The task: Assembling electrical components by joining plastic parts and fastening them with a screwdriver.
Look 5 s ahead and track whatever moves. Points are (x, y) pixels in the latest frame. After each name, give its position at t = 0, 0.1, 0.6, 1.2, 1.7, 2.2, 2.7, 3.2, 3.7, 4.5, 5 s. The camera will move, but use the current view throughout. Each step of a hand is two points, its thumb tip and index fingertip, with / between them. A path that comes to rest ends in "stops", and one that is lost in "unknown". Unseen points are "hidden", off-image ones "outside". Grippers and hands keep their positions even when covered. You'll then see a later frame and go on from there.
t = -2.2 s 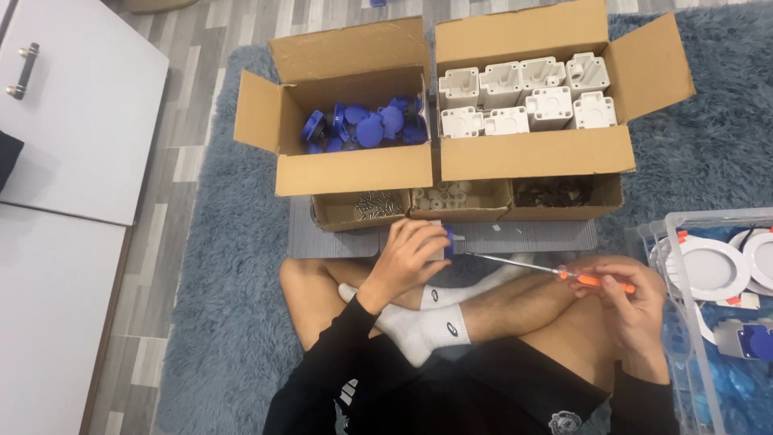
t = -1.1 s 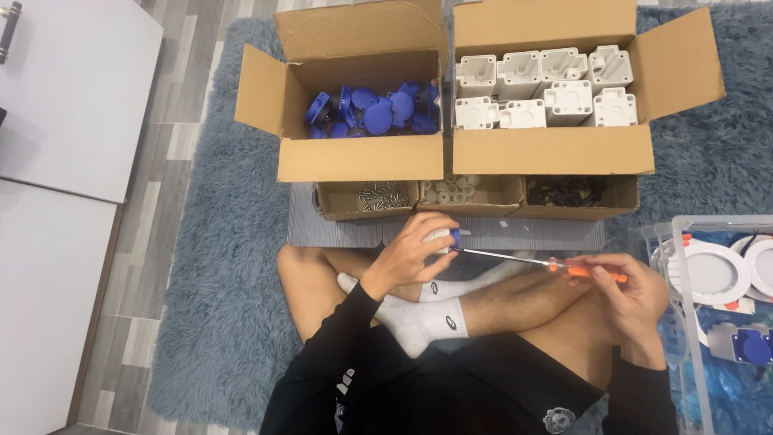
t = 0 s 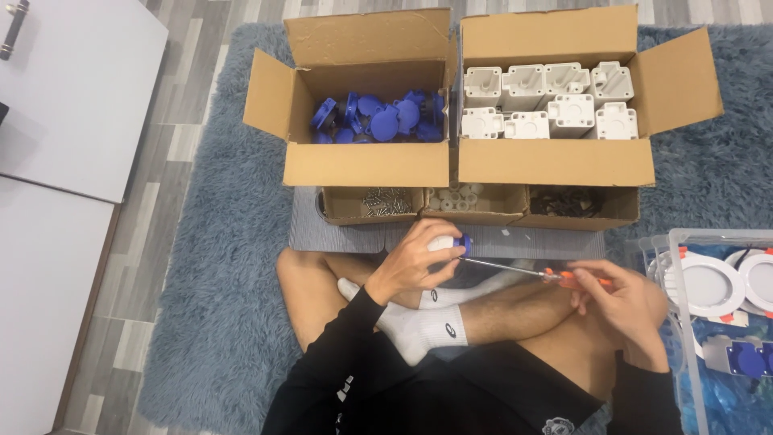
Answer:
orange-handled screwdriver: (546, 274) (546, 273) (545, 272) (545, 268) (546, 270) (551, 271) (561, 272) (564, 264) (563, 262) (555, 278) (552, 280)
left hand: (454, 261)/(462, 251) (454, 261)/(462, 251) (452, 262)/(461, 251) (450, 260)/(458, 250) (451, 259)/(458, 252) (455, 259)/(458, 254) (461, 251)/(466, 244) (392, 201)/(388, 202) (457, 262)/(458, 223) (459, 266)/(458, 259) (459, 267)/(459, 258)
right hand: (579, 274)/(569, 269) (576, 283)/(575, 264) (573, 276)/(570, 264) (575, 276)/(573, 258) (574, 275)/(573, 258) (580, 277)/(571, 269) (595, 280)/(586, 269) (593, 287)/(588, 263) (601, 287)/(593, 267) (602, 291)/(593, 279) (596, 291)/(587, 281)

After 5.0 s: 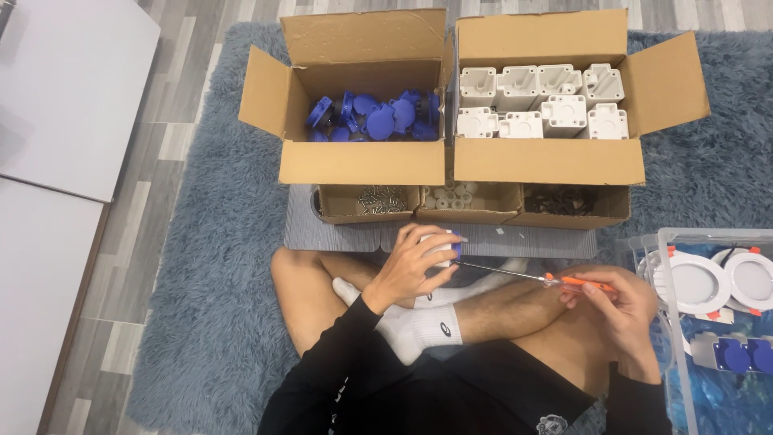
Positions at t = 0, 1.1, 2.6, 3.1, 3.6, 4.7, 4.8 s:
right hand: (588, 289)/(579, 280) (572, 293)/(566, 276) (571, 291)/(573, 269) (569, 290)/(571, 269) (570, 282)/(574, 259) (568, 289)/(570, 274) (567, 293)/(571, 276)

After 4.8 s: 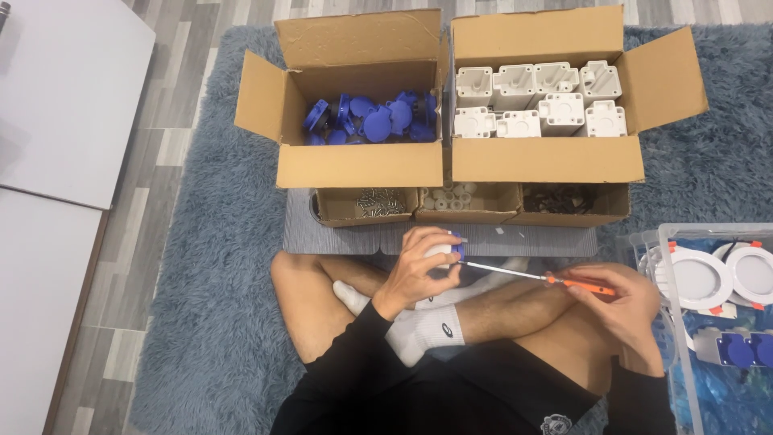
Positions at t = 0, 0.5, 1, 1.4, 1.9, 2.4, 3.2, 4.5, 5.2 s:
orange-handled screwdriver: (546, 279) (550, 281) (569, 285) (561, 298) (533, 286) (482, 291) (469, 310) (469, 320) (469, 320)
blue socket cover with black terminal block: (458, 251) (459, 251) (458, 245) (457, 240) (456, 245) (453, 243) (440, 252) (464, 306) (407, 284)
thin black rubber gasket: hidden hidden hidden hidden hidden hidden hidden (479, 305) (599, 242)
left hand: (458, 268)/(458, 261) (451, 267)/(458, 259) (454, 258)/(455, 259) (453, 252)/(450, 249) (388, 208)/(383, 211) (446, 275)/(461, 247) (442, 276)/(454, 249) (473, 332)/(473, 306) (423, 304)/(401, 275)
right hand: (568, 293)/(572, 275) (574, 296)/(575, 279) (597, 297)/(597, 282) (586, 305)/(585, 290) (522, 290)/(525, 278) (487, 304)/(478, 288) (462, 326)/(462, 314) (479, 293)/(480, 282) (604, 244)/(613, 236)

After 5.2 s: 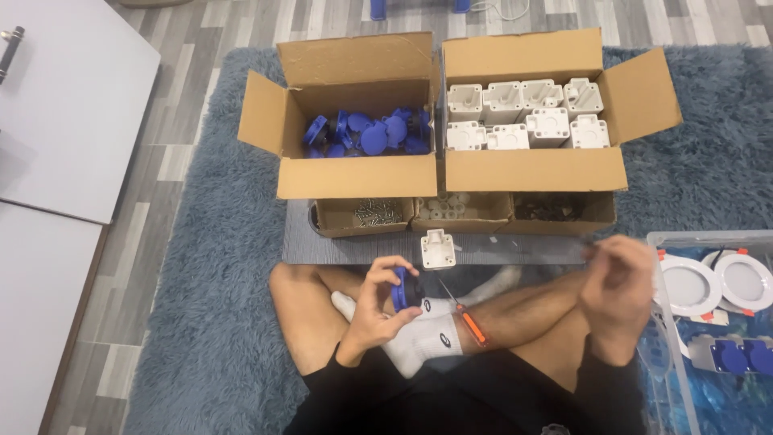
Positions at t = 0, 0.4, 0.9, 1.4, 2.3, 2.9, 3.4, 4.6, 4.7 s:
orange-handled screwdriver: (463, 312) (463, 312) (455, 302) (466, 315) (478, 296) (481, 300) (483, 312) (463, 301) (466, 302)
left hand: (422, 310)/(400, 282) (406, 307)/(404, 280) (393, 288)/(412, 277) (411, 306)/(412, 281) (427, 294)/(420, 272) (423, 293)/(420, 275) (423, 284)/(424, 275) (418, 298)/(414, 276) (419, 295)/(415, 274)
right hand: (596, 250)/(604, 242) (581, 233)/(577, 218) (461, 344)/(461, 311) (490, 339)/(483, 311) (532, 332)/(534, 314) (518, 332)/(521, 316) (517, 330)/(510, 324) (504, 334)/(504, 316) (509, 336)/(507, 317)

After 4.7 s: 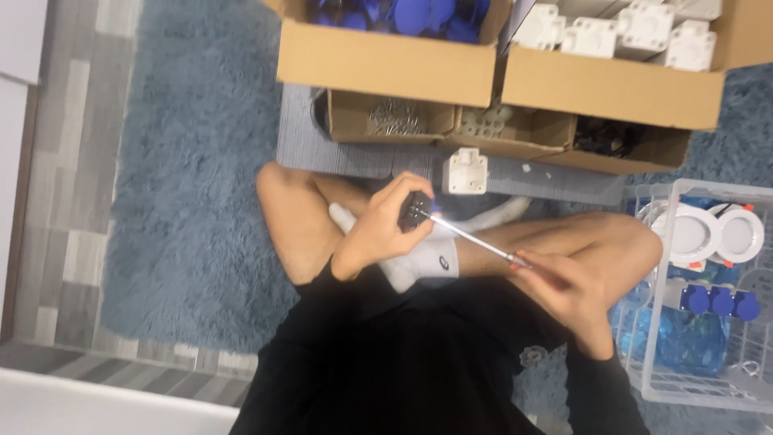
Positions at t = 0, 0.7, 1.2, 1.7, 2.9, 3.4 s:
orange-handled screwdriver: (510, 257) (504, 270) (511, 272) (517, 272) (507, 265) (500, 251)
left hand: (431, 224)/(432, 200) (436, 225)/(441, 205) (444, 225)/(440, 203) (444, 229)/(441, 203) (446, 217)/(441, 199) (423, 211)/(418, 194)
right hand: (517, 273)/(520, 254) (507, 282)/(510, 265) (511, 286)/(518, 272) (520, 281)/(529, 267) (513, 273)/(517, 258) (503, 267)/(504, 251)

